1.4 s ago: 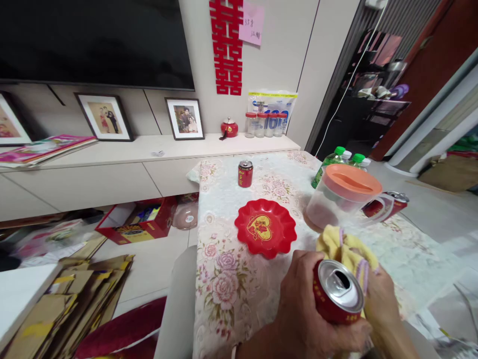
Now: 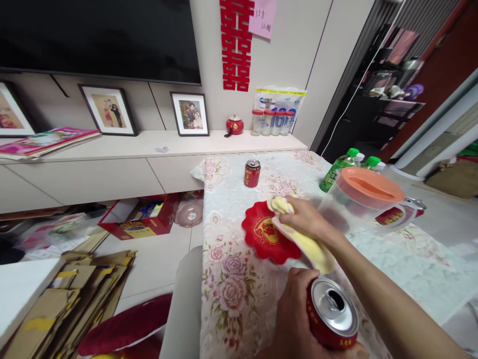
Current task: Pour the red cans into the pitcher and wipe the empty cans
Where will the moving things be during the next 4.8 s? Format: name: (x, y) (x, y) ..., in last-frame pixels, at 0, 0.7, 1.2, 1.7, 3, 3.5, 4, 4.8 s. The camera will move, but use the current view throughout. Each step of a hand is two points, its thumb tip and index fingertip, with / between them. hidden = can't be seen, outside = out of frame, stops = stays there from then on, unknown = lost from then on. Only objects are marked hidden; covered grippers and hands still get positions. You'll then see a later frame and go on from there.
open red drink can: (332, 314) (329, 314) (318, 277) (338, 255) (317, 257) (347, 277) (342, 274) (330, 269)
yellow cloth with purple trim: (300, 234) (281, 232) (343, 270) (378, 276) (354, 294) (363, 305) (358, 304) (368, 291)
left hand: (357, 355)/(321, 284) (351, 348)/(320, 282) (344, 298)/(312, 254) (379, 271)/(325, 233) (340, 264)/(308, 237) (387, 302)/(338, 253) (374, 296)/(331, 248) (346, 276)/(320, 245)
right hand: (279, 218)/(277, 213) (265, 216)/(270, 217) (336, 236)/(323, 235) (370, 284)/(368, 260) (346, 284)/(347, 259) (352, 253)/(328, 255) (350, 259)/(332, 266) (364, 283)/(362, 260)

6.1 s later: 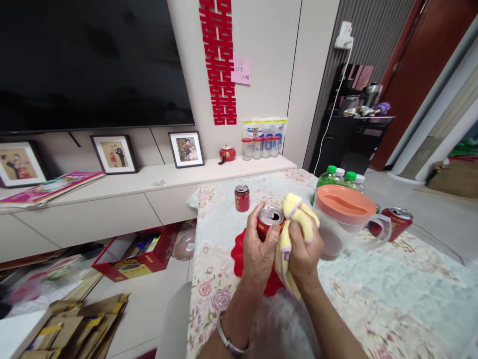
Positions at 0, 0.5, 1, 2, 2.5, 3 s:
open red drink can: (270, 223) (276, 242) (270, 237) (282, 243) (278, 244) (270, 238)
yellow cloth with purple trim: (294, 234) (298, 253) (294, 258) (302, 254) (299, 259) (292, 254)
left hand: (274, 221)/(262, 205) (290, 243)/(274, 223) (273, 235)/(260, 217) (292, 247)/(276, 223) (289, 249)/(270, 223) (277, 237)/(261, 220)
right hand: (291, 220)/(292, 209) (293, 220)/(282, 228) (289, 220)/(282, 228) (299, 225)/(292, 227) (286, 223)/(285, 235) (288, 229)/(285, 224)

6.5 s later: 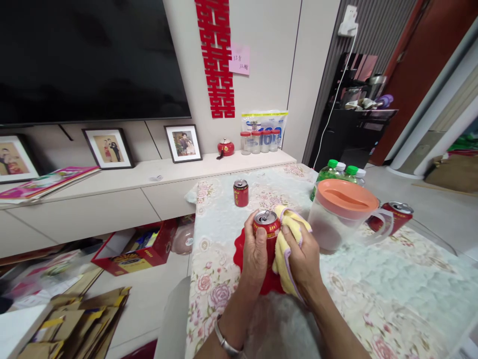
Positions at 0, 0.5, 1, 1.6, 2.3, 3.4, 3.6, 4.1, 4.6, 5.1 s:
open red drink can: (267, 232) (281, 241) (279, 239) (280, 238) (267, 233) (283, 235) (274, 232) (283, 241) (276, 232) (281, 240)
yellow cloth with purple trim: (288, 247) (303, 252) (301, 252) (302, 248) (295, 261) (306, 250) (300, 243) (306, 247) (301, 239) (304, 243)
left hand: (260, 225)/(258, 213) (290, 242)/(277, 219) (290, 241)/(274, 218) (290, 241)/(274, 217) (276, 234)/(257, 213) (290, 240)/(273, 215) (287, 236)/(268, 213) (279, 231)/(279, 216) (281, 233)/(271, 218) (276, 229)/(280, 218)
right hand: (283, 227)/(282, 217) (298, 225)/(294, 218) (294, 220)/(290, 218) (299, 222)/(294, 218) (283, 223)/(282, 235) (304, 221)/(299, 214) (294, 229)/(295, 220) (303, 221)/(301, 215) (290, 235)/(295, 224) (298, 223)/(297, 218)

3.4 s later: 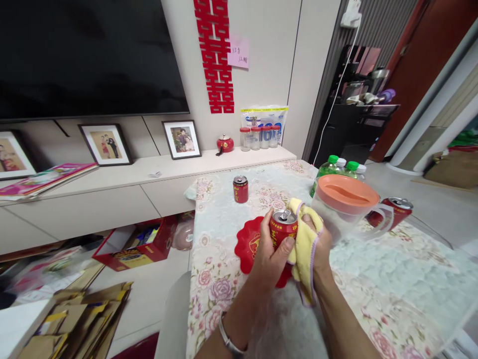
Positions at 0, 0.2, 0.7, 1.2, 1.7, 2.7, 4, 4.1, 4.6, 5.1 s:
open red drink can: (282, 230) (274, 228) (283, 236) (276, 227) (281, 235) (278, 231) (262, 224) (260, 223) (278, 235) (271, 225)
yellow cloth with purple trim: (305, 245) (299, 238) (305, 242) (301, 234) (304, 238) (300, 235) (286, 240) (284, 241) (301, 251) (293, 236)
left hand: (290, 236)/(273, 211) (286, 231)/(267, 208) (279, 226)/(279, 211) (281, 229)/(270, 213) (276, 224)/(280, 214) (274, 224)/(271, 211) unknown
right hand: (304, 216)/(298, 210) (294, 224)/(295, 215) (303, 216)/(300, 210) (290, 230)/(294, 219) (298, 219)/(297, 213) (294, 223)/(296, 216) unknown

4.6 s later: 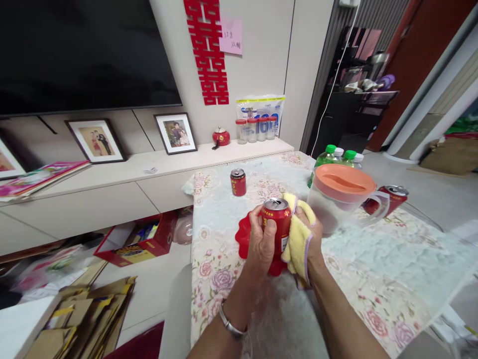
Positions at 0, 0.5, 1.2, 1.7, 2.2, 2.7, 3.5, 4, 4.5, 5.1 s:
open red drink can: (276, 225) (269, 216) (285, 227) (266, 220) (277, 225) (279, 226) (273, 227) (273, 227) (273, 227) (280, 226)
yellow cloth with purple trim: (299, 239) (291, 226) (289, 232) (287, 237) (302, 239) (304, 247) (299, 265) (309, 271) (321, 279) (311, 254)
left hand: (270, 217)/(266, 206) (269, 213)/(261, 202) (290, 232)/(274, 208) (271, 217)/(262, 210) (281, 223)/(273, 209) (285, 236)/(268, 210) (272, 231)/(270, 214) unknown
right hand: (297, 207)/(289, 204) (282, 226)/(285, 210) unknown

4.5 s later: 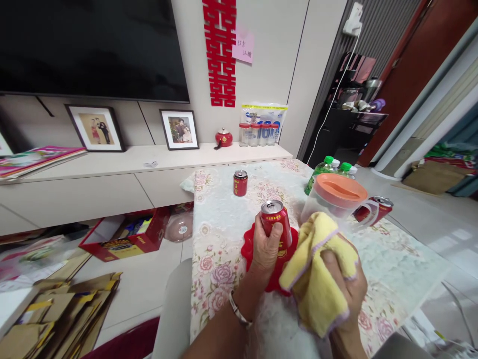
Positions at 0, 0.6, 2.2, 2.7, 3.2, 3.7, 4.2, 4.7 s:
yellow cloth with purple trim: (320, 272) (310, 251) (330, 272) (334, 278) (339, 283) (326, 285) (305, 273) (313, 276)
red scalloped plate: (272, 259) (272, 259) (272, 259) (272, 259) (272, 259) (272, 259) (259, 255) (258, 253)
left hand: (278, 222)/(272, 213) (288, 229)/(277, 213) unknown
right hand: (322, 249)/(326, 237) (303, 211)/(300, 208) (332, 234)/(322, 237) unknown

